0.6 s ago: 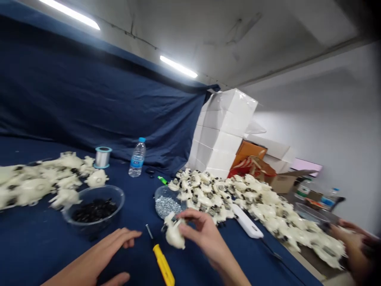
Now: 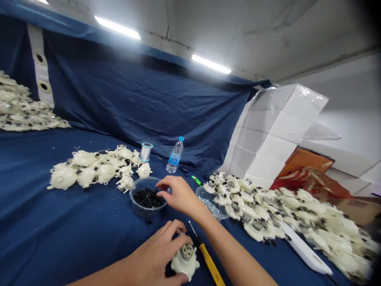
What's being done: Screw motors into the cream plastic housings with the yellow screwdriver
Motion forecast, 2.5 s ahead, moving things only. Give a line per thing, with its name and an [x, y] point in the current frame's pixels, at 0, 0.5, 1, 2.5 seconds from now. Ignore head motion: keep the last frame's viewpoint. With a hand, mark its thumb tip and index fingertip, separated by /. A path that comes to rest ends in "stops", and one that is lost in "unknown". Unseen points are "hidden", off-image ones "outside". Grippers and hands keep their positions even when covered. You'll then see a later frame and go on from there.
cream plastic housing with motor: [185, 261] [184, 241] [180, 257] [172, 244]
small black plastic part: hidden hidden [172, 183] [185, 240]
left hand: [181, 281]/[193, 248] [188, 258]/[191, 245] [179, 282]/[186, 246] [175, 253]/[178, 232]
right hand: [162, 193]/[159, 189] [153, 190]/[156, 188] [170, 185]/[173, 178] [187, 239]/[184, 241]

